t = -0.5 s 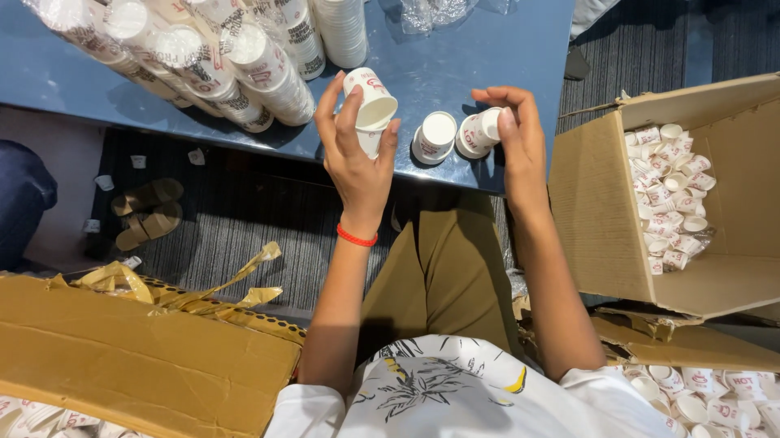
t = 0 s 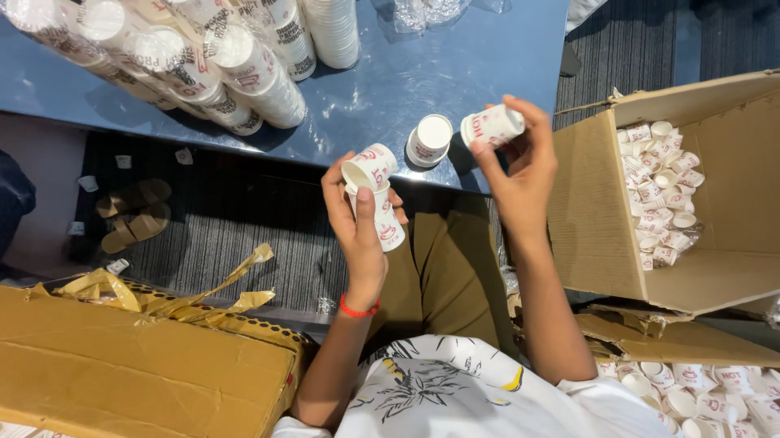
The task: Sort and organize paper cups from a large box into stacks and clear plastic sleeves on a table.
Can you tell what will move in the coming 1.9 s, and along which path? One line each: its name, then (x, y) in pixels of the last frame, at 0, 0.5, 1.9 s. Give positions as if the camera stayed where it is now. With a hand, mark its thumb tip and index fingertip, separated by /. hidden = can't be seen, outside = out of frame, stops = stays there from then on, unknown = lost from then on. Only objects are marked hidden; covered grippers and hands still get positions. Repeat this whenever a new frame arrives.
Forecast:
white paper cup with red HOT print: (369, 168) (392, 176) hidden
white paper cup with red print: (383, 219) (393, 230) (436, 141)
white paper cup with red print: (492, 127) (435, 139) hidden
left hand: (366, 185)/(350, 155) (364, 191)/(368, 155) (453, 171)/(424, 94)
right hand: (473, 143)/(506, 101) (424, 167)/(436, 120) (425, 171)/(491, 101)

